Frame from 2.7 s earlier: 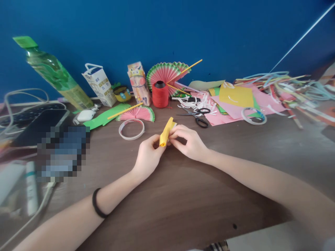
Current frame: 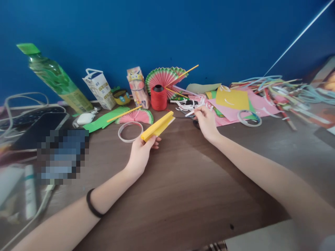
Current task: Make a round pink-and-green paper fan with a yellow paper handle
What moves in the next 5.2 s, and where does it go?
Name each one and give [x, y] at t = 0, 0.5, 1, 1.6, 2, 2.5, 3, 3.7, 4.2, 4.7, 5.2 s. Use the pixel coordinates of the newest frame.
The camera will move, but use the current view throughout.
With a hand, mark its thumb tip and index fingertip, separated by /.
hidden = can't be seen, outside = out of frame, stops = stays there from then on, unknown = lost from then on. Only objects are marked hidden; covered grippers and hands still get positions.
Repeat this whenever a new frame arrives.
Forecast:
rolled yellow paper: [158, 126] [161, 123] [173, 126] [163, 153] [160, 151] [160, 152] [161, 153] [160, 152] [158, 150] [157, 149] [150, 141]
white tape backing strip: hidden hidden hidden [170, 132] [167, 130] hidden hidden hidden [184, 111] [188, 116] hidden
white tape backing strip: hidden hidden hidden [170, 172] [167, 169] [167, 169] [168, 170] [168, 169] [165, 167] [165, 166] [161, 157]
left hand: [158, 136]/[157, 134] [158, 137]/[157, 133] [173, 155]/[171, 136] [168, 142]/[169, 141] [166, 139]/[166, 141] [169, 142]/[166, 143] [169, 143]/[167, 143] [169, 142]/[168, 143] [166, 140]/[165, 140] [162, 138]/[163, 138] [152, 131]/[152, 129]
right hand: [195, 111]/[195, 114] [191, 115]/[185, 114] [179, 121]/[182, 126] [167, 142]/[174, 147] [173, 135]/[169, 136] [169, 140]/[168, 144] [170, 141]/[169, 146] [171, 140]/[170, 145] [188, 113]/[188, 116] [194, 115]/[191, 114] [178, 128]/[172, 130]

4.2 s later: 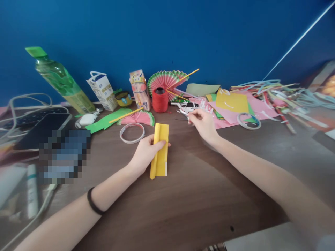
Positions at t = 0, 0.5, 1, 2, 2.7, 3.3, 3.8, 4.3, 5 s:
rolled yellow paper: [160, 151] [158, 150] [151, 142] [155, 131] [156, 131] [155, 130] [153, 130] stops
white tape backing strip: [166, 168] [166, 167] [162, 159] [170, 143] [170, 143] [169, 142] [169, 142] [165, 140] [164, 137]
left hand: [167, 141]/[166, 141] [164, 139]/[164, 140] [154, 132]/[153, 130] [165, 141]/[162, 134] [166, 141]/[162, 134] [166, 141]/[161, 134] [166, 140]/[158, 133] [164, 139]/[157, 132] [170, 142]/[158, 133]
right hand: [189, 115]/[189, 118] [195, 117]/[192, 117] [179, 129]/[173, 131] [172, 138]/[173, 143] [190, 152]/[194, 147] [205, 112]/[202, 100] [172, 140]/[170, 142] [168, 144]/[170, 145] [169, 141]/[171, 147]

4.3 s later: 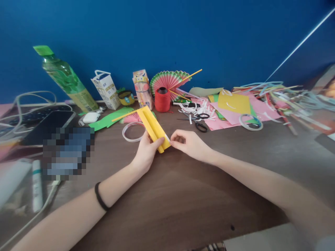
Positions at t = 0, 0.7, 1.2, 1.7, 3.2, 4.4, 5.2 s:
rolled yellow paper: [154, 129] [154, 127] [152, 127] [153, 127] [154, 127] [162, 127] [160, 125]
white tape backing strip: [167, 139] [166, 135] [166, 135] [166, 136] hidden [203, 109] hidden
left hand: [166, 138]/[159, 131] [172, 140]/[160, 132] [169, 139]/[159, 132] [170, 140]/[158, 132] [172, 143]/[160, 135] [171, 143]/[163, 135] [169, 137]/[164, 133]
right hand: [170, 143]/[172, 144] [171, 140]/[173, 146] [176, 135]/[173, 139] [173, 141]/[171, 145] [176, 145]/[174, 149] [205, 110]/[203, 112] [168, 139]/[170, 136]

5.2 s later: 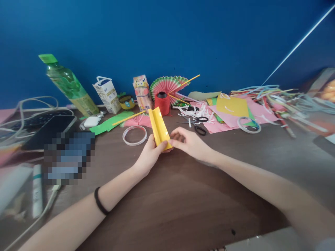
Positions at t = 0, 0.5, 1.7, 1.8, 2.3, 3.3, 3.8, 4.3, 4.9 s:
rolled yellow paper: [160, 129] [166, 132] [167, 137] [167, 138] [169, 140] [169, 138] [170, 141] stops
left hand: [169, 140]/[164, 137] [163, 144]/[165, 127] [158, 144]/[162, 145] [162, 146]/[162, 147] [165, 147]/[163, 148] [163, 146]/[162, 147] [166, 151]/[163, 152] [168, 155]/[165, 156] [165, 153]/[166, 155]
right hand: [168, 142]/[170, 140] [178, 140]/[175, 141] [176, 140]/[174, 140] [176, 142]/[175, 142] [175, 149]/[180, 145] [175, 146]/[175, 145] [177, 152]/[181, 150] stops

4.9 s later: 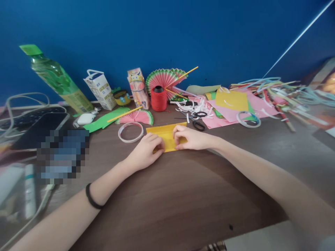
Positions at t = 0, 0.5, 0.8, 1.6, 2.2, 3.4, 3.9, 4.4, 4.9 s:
left hand: [161, 150]/[162, 152] [162, 147]/[160, 150] [160, 148]/[160, 148] [159, 144]/[159, 146] [160, 142]/[159, 146] [156, 141]/[156, 144] stops
right hand: [175, 149]/[178, 146] [175, 146]/[178, 146] [175, 146]/[177, 144] [174, 144]/[177, 142] [173, 141]/[176, 142] [172, 137]/[175, 138] stops

